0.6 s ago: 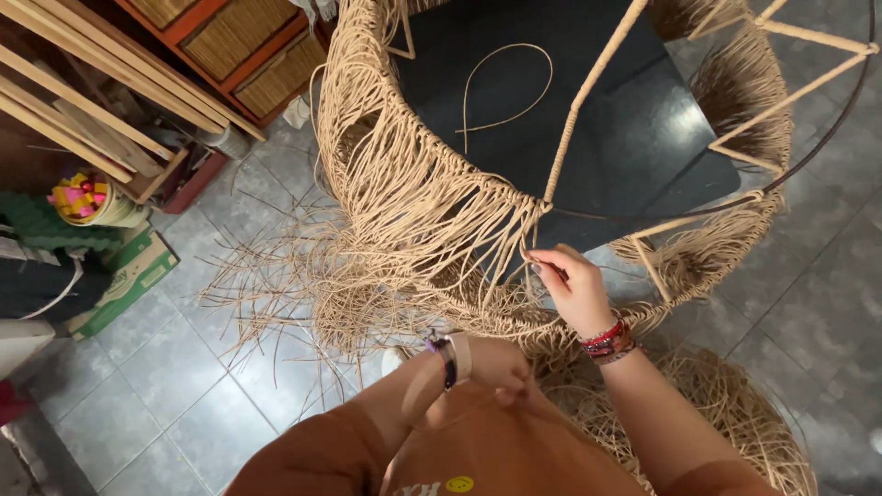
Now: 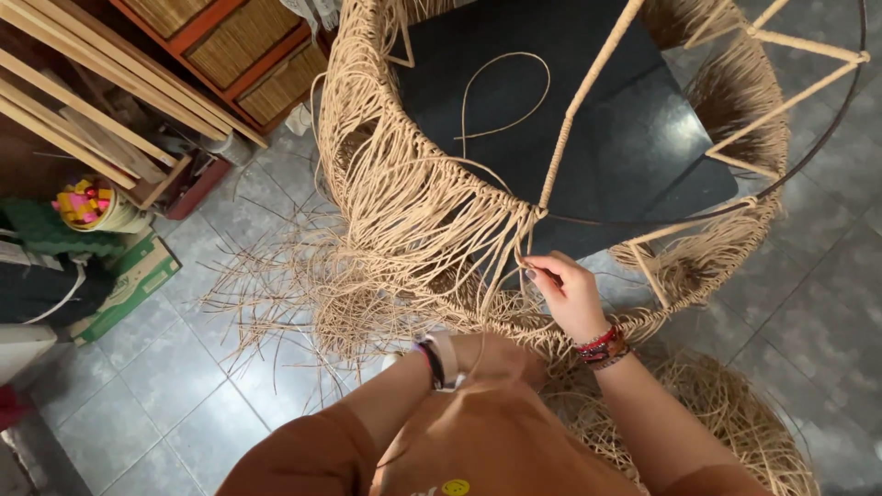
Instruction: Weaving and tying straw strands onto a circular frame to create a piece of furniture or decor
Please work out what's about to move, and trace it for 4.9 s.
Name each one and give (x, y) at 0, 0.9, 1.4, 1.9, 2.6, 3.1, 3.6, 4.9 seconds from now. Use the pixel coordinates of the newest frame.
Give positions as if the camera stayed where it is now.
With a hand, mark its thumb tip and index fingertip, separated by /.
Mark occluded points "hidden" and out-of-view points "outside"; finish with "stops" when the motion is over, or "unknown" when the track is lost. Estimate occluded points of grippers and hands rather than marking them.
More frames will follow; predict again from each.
long tan straw strand: (522, 263) (520, 260) (513, 261) (507, 263) (525, 212) (508, 255) (509, 262) (509, 249)
left hand: (515, 357)/(516, 368) (510, 356)/(504, 365) (494, 364)/(483, 372) (504, 268)/(509, 263) (514, 138)/(514, 144) (489, 238)/(494, 237) (477, 298)/(489, 302) (528, 226)/(527, 208)
right hand: (532, 272)/(524, 262) (528, 272)/(520, 263) (525, 271)/(517, 262) (518, 280)/(512, 270) (537, 282)/(524, 291) (507, 306)/(495, 315) (541, 229)/(542, 196) (536, 245)/(553, 211)

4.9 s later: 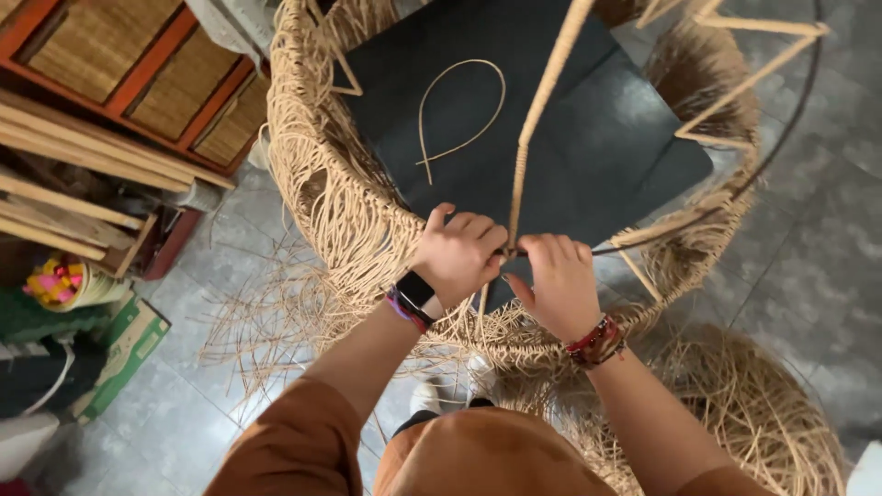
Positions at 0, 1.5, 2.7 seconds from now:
left hand: (501, 261)/(496, 244) outside outside
right hand: (512, 280)/(522, 246) outside outside

